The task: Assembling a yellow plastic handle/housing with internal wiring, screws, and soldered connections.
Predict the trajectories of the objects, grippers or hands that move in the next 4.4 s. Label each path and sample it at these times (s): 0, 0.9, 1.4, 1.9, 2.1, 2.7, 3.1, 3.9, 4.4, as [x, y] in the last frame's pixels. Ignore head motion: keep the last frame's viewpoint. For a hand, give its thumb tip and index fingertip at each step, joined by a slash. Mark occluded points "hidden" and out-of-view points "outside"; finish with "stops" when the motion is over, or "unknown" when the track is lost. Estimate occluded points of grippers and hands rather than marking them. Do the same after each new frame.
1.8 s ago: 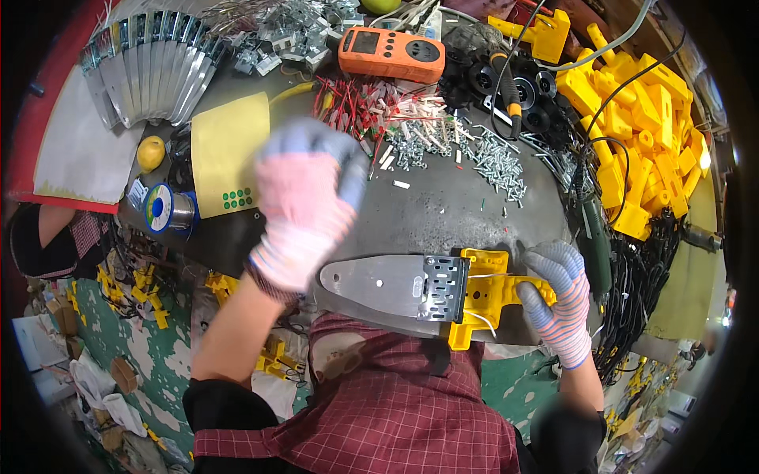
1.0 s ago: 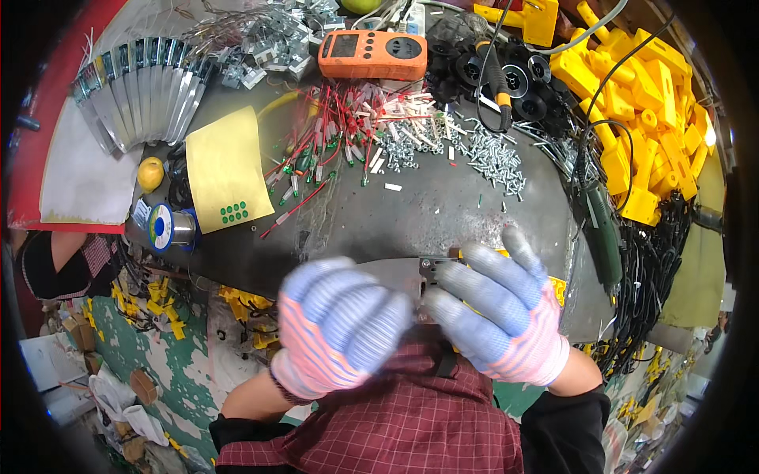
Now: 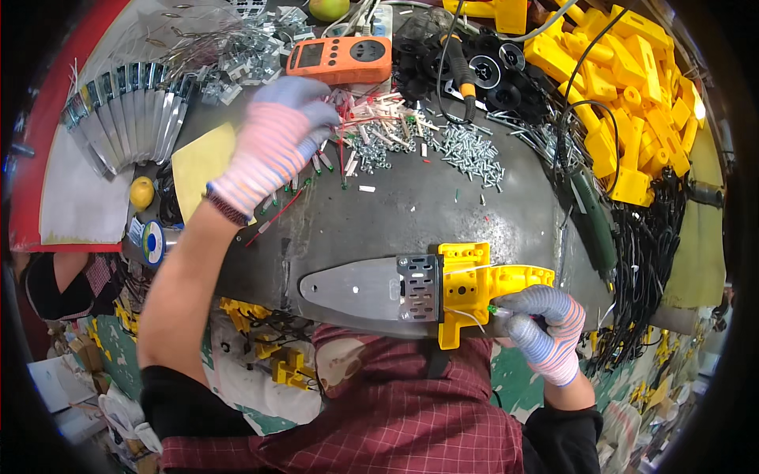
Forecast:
green indicator light with wires: [502, 312] [507, 275] [509, 256] [504, 251] [511, 232] stops
red indicator light with wires: hidden [344, 222] [340, 218] [344, 231] [448, 342] hidden hidden hidden [497, 222]
left hand: [325, 130]/[331, 115] [342, 246]/[348, 202] [338, 237]/[357, 222] [332, 247]/[358, 233] [441, 347]/[451, 331] [450, 317]/[428, 247] [450, 316]/[428, 250] [450, 316]/[430, 256] [451, 314]/[429, 256]
right hand: [502, 325]/[502, 307] [479, 264]/[485, 250] [465, 256]/[473, 251] [476, 252]/[480, 237] [455, 372]/[452, 331] [502, 261]/[501, 243] [499, 270]/[501, 260] [496, 261]/[501, 249] [489, 263]/[490, 255]

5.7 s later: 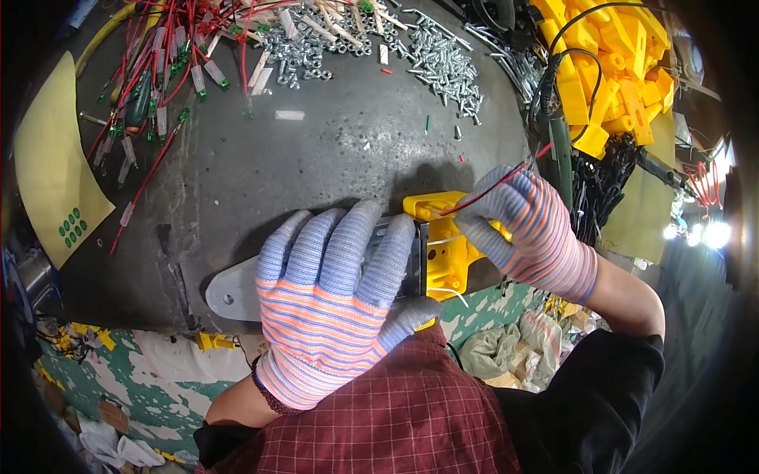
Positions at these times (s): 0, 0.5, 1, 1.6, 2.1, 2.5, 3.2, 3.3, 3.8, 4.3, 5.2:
yellow housing with grey metal plate: [422, 256] [424, 255] [398, 246] [415, 335] [396, 334] [395, 327] [389, 247] [382, 237] [402, 252] [397, 244] [380, 246]
red indicator light with wires: [492, 186] [492, 179] [475, 179] [446, 316] hidden hidden [426, 193] [439, 187] [470, 223] [487, 220] [475, 198]
left hand: [434, 304]/[400, 225] [433, 302]/[399, 220] [402, 266]/[396, 181] [419, 359]/[408, 318] [406, 356]/[392, 324] [402, 353]/[388, 312] [398, 256]/[376, 181] [390, 237]/[383, 177] [421, 250]/[439, 219] [438, 215]/[441, 195] [406, 206]/[409, 189]
right hand: [470, 228]/[471, 208] [459, 217]/[456, 194] [513, 248]/[505, 228] [436, 353]/[447, 311] [421, 339]/[425, 313] [433, 333]/[443, 301] [464, 205]/[456, 162] [456, 167]/[456, 146] [483, 242]/[500, 233] [535, 237]/[530, 234] [475, 220]/[476, 200]

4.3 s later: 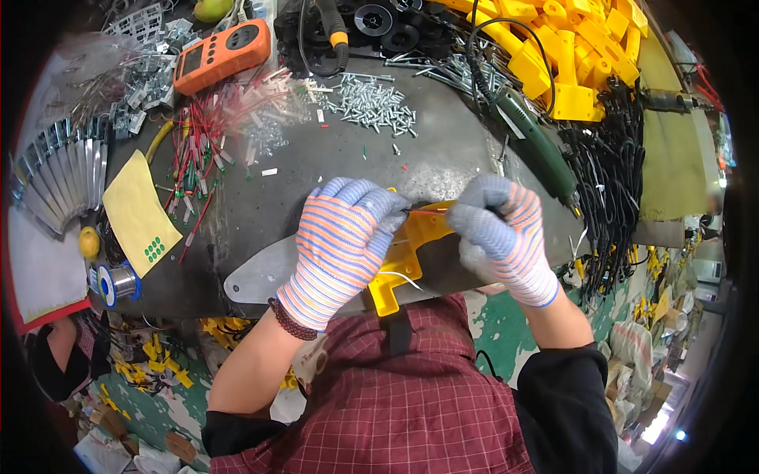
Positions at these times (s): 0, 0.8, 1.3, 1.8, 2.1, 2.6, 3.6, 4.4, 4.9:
yellow housing with grey metal plate: [377, 252] [359, 255] [362, 256] [356, 252] [353, 262] stops
red indicator light with wires: [425, 211] [402, 195] [383, 170] [398, 182] [394, 190] [379, 203] [396, 191] [397, 192] [374, 200]
left hand: [394, 219]/[392, 204] [355, 215]/[354, 203] [367, 213]/[365, 198] [361, 219]/[362, 207] [344, 253]/[336, 242] [377, 266]/[374, 239] [343, 229]/[337, 217] [349, 231]/[348, 221] [363, 234]/[364, 221]
right hand: [473, 213]/[474, 213] [407, 213]/[412, 198] [404, 224]/[399, 200] [414, 196]/[421, 183] [389, 242]/[385, 212] [388, 219]/[382, 212] [368, 244]/[365, 232] [368, 247]/[367, 238] [406, 239]/[387, 212]

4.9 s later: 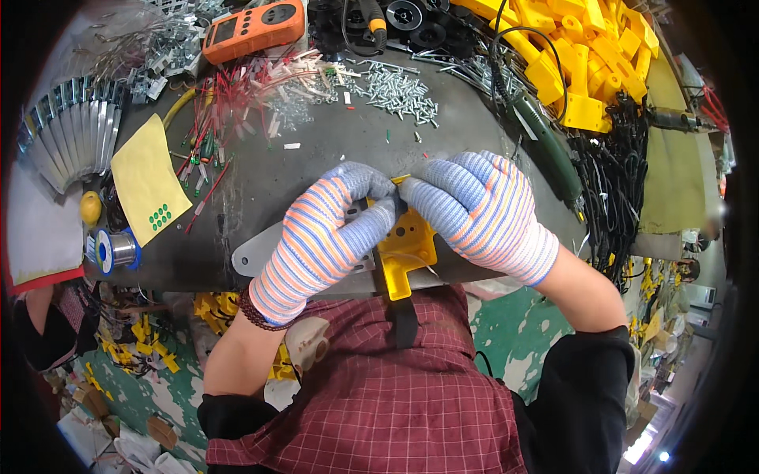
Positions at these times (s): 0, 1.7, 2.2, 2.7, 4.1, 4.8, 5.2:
red indicator light with wires: [401, 179] [426, 172] [417, 176] hidden [430, 169] stops
left hand: [388, 211]/[388, 199] [403, 211]/[396, 197] [412, 229]/[408, 214] [427, 233]/[426, 209] [410, 215]/[406, 197] [407, 214]/[402, 202] [413, 218]/[407, 199]
right hand: [429, 219]/[414, 191] [448, 203]/[433, 189] [422, 168]/[443, 191] [307, 150]/[310, 137] [449, 204]/[446, 188] stops

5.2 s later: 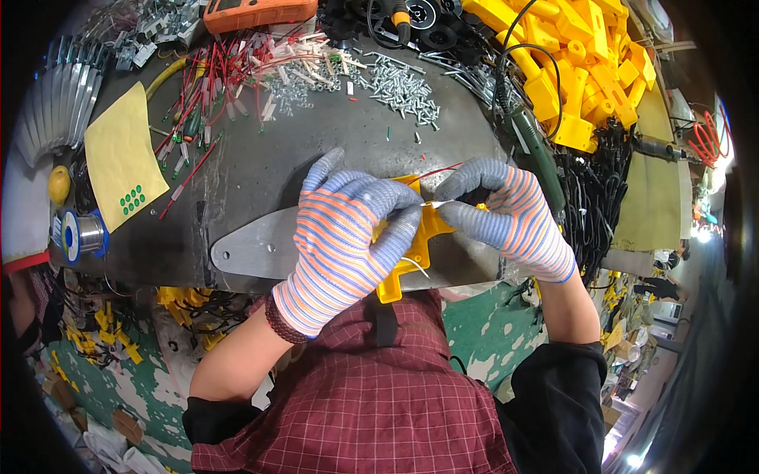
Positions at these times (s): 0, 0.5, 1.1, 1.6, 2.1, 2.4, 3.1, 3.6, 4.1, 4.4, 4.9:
yellow housing with grey metal plate: [376, 238] [373, 240] [372, 237] [373, 239] [360, 231] [347, 224] stops
red indicator light with wires: [432, 173] [419, 174] hidden hidden [396, 159] stops
small white insulating sleeve: [439, 204] [415, 206] [405, 211] [384, 206] [359, 199] stops
black power cord: hidden hidden hidden hidden [579, 241] [577, 252] [517, 236] [524, 237] [533, 244] [525, 248] [512, 237]
left hand: [411, 221]/[406, 201] [401, 221]/[389, 204] [396, 227]/[373, 210] [376, 216]/[371, 206] [345, 288]/[318, 199] [327, 287]/[287, 189] [424, 297]/[437, 306] [422, 303]/[435, 296] [365, 287]/[375, 270] [398, 273]/[396, 262] [312, 268]/[288, 240]
right hand: [449, 213]/[442, 196] [433, 208]/[428, 199] [426, 219]/[415, 198] [410, 217]/[418, 199] [564, 243]/[575, 241] [579, 250]/[582, 244] [500, 245]/[513, 217] [416, 279]/[386, 280] [435, 293]/[410, 311] [413, 349]/[393, 291] [392, 283]/[386, 281]

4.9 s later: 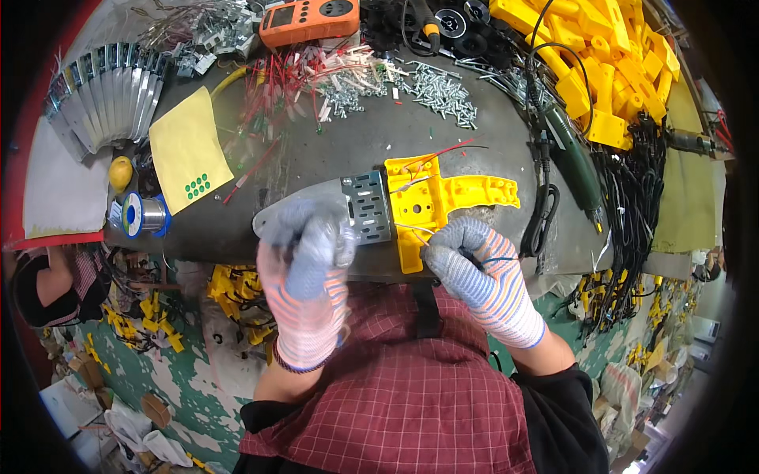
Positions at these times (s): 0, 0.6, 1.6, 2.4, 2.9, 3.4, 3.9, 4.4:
black power cord: [541, 219] [542, 208] [567, 202] [565, 209] stops
white insulating sleeve tube: hidden hidden hidden [426, 230] [433, 236] [432, 232] [461, 242] [468, 256]
left hand: [361, 239]/[342, 216] [413, 259]/[408, 248] [341, 88]/[340, 78] [413, 242]/[420, 231] [421, 251]/[423, 238] [416, 256]/[433, 239] [434, 250]/[427, 204] [432, 249]/[427, 236]
right hand: [432, 260]/[427, 260] [426, 267]/[429, 253] [478, 252]/[481, 246] [458, 249]/[459, 242] [459, 249]/[459, 236] [457, 248]/[456, 232] [480, 243]/[481, 233] [474, 268]/[468, 262]

